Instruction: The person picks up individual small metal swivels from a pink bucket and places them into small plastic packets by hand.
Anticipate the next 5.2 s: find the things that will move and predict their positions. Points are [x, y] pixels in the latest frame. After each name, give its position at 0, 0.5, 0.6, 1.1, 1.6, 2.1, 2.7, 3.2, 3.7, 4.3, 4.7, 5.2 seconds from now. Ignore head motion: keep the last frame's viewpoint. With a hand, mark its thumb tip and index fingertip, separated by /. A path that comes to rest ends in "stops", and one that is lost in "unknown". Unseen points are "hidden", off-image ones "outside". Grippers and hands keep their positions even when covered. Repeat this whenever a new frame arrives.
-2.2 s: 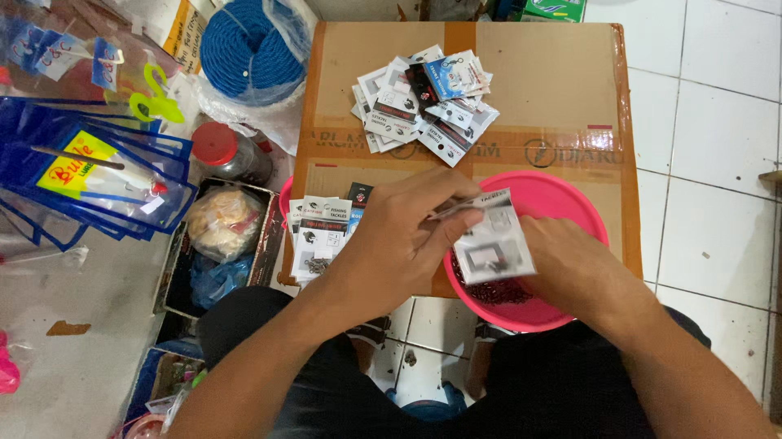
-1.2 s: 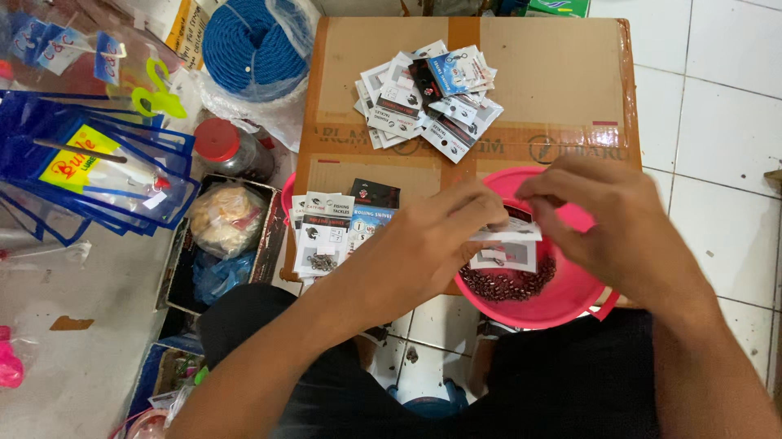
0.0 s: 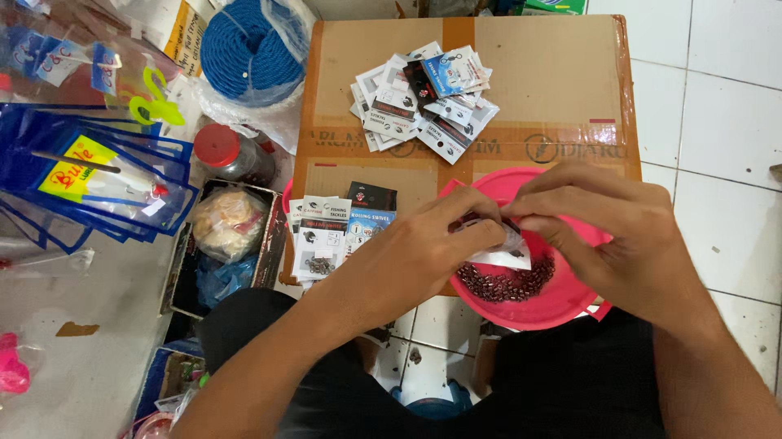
white swivel packet: [501, 245] [481, 243] [489, 247] [495, 247] [493, 238] [492, 235] [497, 235] [502, 239] [504, 244] [488, 237] [488, 233] [490, 241]
small metal swivel: hidden hidden hidden hidden hidden hidden [521, 209] [534, 213] [508, 228] hidden hidden hidden
left hand: [465, 242]/[502, 241] [480, 217]/[482, 211] [483, 221]/[483, 217] [494, 228]/[490, 221] [493, 226]/[491, 215] [490, 222]/[490, 216] [488, 240]/[494, 228] [484, 246]/[497, 238] [484, 253]/[502, 239] [485, 223]/[488, 213] [489, 210]/[488, 204] [494, 222]/[488, 210]
right hand: [521, 221]/[508, 207] [515, 261]/[500, 258] [510, 259]/[493, 255] [488, 272]/[480, 258] [506, 267]/[502, 260] [527, 259]/[520, 261] [532, 198]/[528, 195] [546, 201]/[545, 201] [515, 221]/[512, 216] [501, 249]/[497, 245] [495, 270]/[488, 258] [493, 269]/[487, 269]

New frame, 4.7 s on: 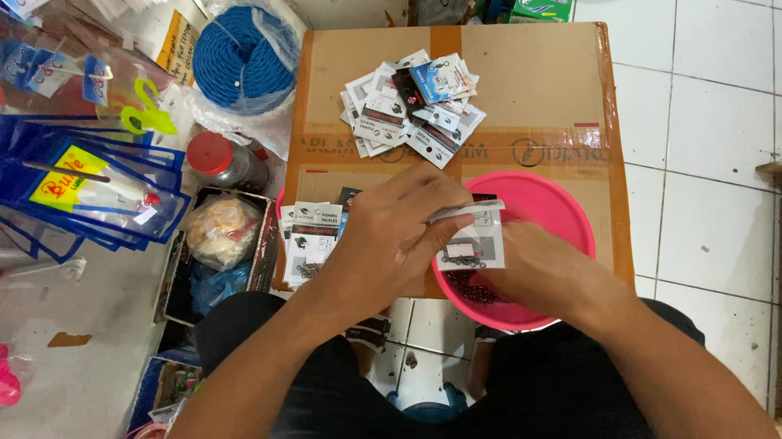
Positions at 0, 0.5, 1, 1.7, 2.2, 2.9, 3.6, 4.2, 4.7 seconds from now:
white swivel packet: [470, 235] [472, 243] [464, 243] [478, 253] [479, 256] [470, 247] [459, 259] [465, 255] [484, 249]
small metal swivel: hidden hidden hidden [504, 192] [510, 207] hidden hidden hidden hidden
left hand: [470, 213]/[470, 207] [475, 224]/[470, 213] [468, 213]/[462, 212] [473, 249]/[483, 232] [466, 236]/[488, 240] [469, 229]/[474, 224] [468, 222]/[465, 224] [469, 225]/[463, 227] [478, 241]/[485, 233]
right hand: [485, 273]/[478, 261] [483, 272]/[477, 271] [488, 271]/[487, 268] [515, 196]/[509, 190] [523, 197]/[520, 199] [511, 215]/[478, 207] [467, 279]/[457, 275] [513, 272]/[512, 280] [512, 207]/[513, 202]

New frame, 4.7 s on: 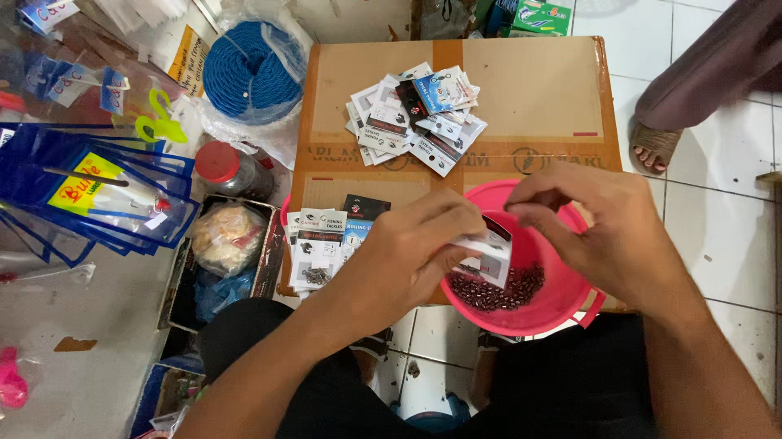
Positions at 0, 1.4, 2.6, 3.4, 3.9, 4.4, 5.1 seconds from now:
white swivel packet: [484, 251] [482, 249] [493, 234] [490, 235] [492, 230] [487, 228] [485, 252]
left hand: [477, 243]/[484, 236] [464, 236]/[478, 236] [474, 234]/[454, 153] [480, 247]/[472, 182] [477, 239]/[486, 182] [468, 237]/[489, 188] [479, 237]/[472, 211]
right hand: [511, 213]/[511, 208] [493, 292]/[482, 226] [520, 211]/[521, 197] [517, 214]/[523, 179] [511, 210]/[515, 184] [512, 210]/[511, 203] [504, 221]/[503, 222]

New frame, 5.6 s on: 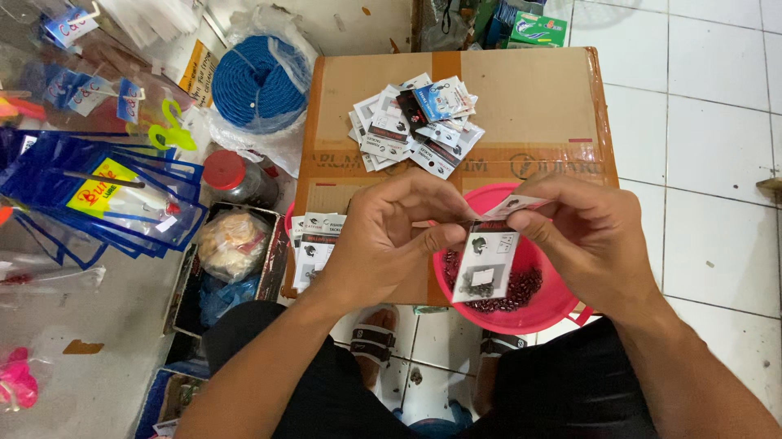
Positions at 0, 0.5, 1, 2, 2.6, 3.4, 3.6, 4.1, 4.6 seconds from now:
white swivel packet: [487, 254] [480, 261] [507, 252] [459, 249] [443, 259] [316, 240] [317, 252] [320, 241] [320, 241]
left hand: [464, 231]/[460, 209] [463, 229]/[451, 236] [470, 236]/[454, 256] [471, 240]/[459, 210] [459, 252]/[446, 220] [322, 224]/[317, 218] [314, 245]/[309, 227] [362, 181]/[348, 155] [415, 174]/[406, 142]
right hand: [511, 217]/[508, 207] [511, 222]/[498, 227] [540, 199]/[536, 208] [473, 236]/[472, 230] [466, 251]/[462, 239] [479, 234]/[491, 234] [476, 239]/[489, 238] [475, 257]/[481, 246] [471, 256]/[481, 246]

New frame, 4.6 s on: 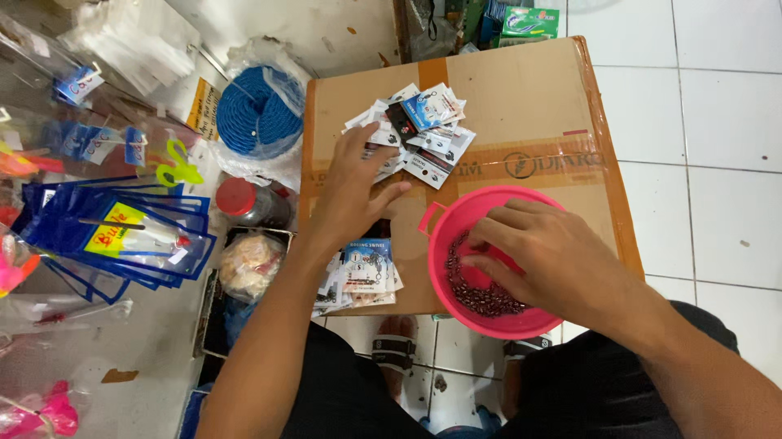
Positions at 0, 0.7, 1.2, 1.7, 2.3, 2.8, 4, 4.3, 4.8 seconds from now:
blue and black swivel packet: [424, 111] [424, 118] [483, 179] [454, 247] [456, 239] [456, 253] [483, 290] [470, 267] [474, 241]
left hand: [409, 183]/[398, 154] [421, 184]/[406, 148] [411, 230]/[420, 190] [424, 256]/[418, 234] [439, 246]/[438, 210] [439, 247]/[449, 212] [475, 294]/[470, 291] [458, 267]/[460, 262] [470, 252]/[453, 214]
right hand: [467, 262]/[477, 250] [461, 267]/[467, 254] [527, 184]/[513, 176] [468, 250]/[465, 242] [475, 221]/[505, 246] [478, 225]/[472, 239] [479, 267]/[469, 280] [486, 255]/[478, 267] [515, 223]/[498, 234]

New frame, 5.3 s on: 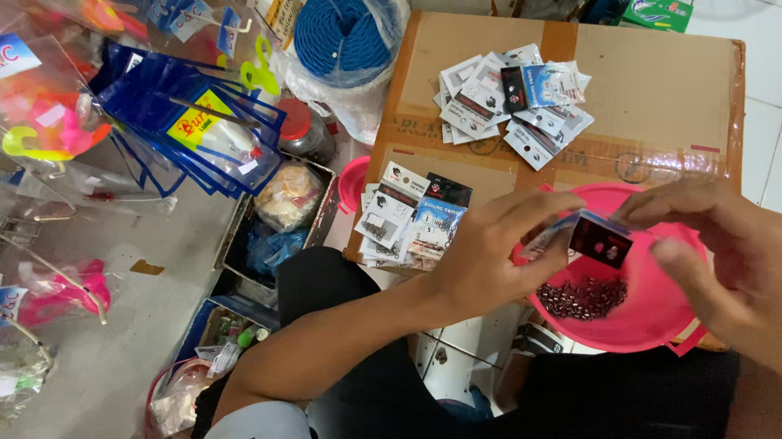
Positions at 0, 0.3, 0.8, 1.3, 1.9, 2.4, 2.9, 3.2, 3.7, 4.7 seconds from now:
blue and black swivel packet: [578, 239] [570, 239] [587, 247] [591, 254] [624, 245] [572, 170] [607, 203] [606, 206] [630, 216] [625, 240]
small metal swivel: hidden hidden hidden hidden hidden hidden hidden hidden [703, 200] [639, 216]
left hand: [570, 246]/[579, 208] [568, 247]/[589, 197] [587, 242]/[598, 223] [590, 222]/[593, 214] [609, 231]/[635, 206] [569, 140]/[546, 157] [599, 180]/[591, 181] [600, 189]/[598, 180] [610, 215]/[609, 205] [582, 220]/[615, 219]
right hand: [661, 238]/[635, 214] [599, 259]/[629, 181] [597, 240]/[612, 219] [601, 231]/[612, 223] [619, 219]/[649, 200] [608, 292]/[561, 278] [559, 274]/[547, 249] [601, 277]/[583, 250] [712, 204]/[724, 188] [660, 219]/[667, 215]

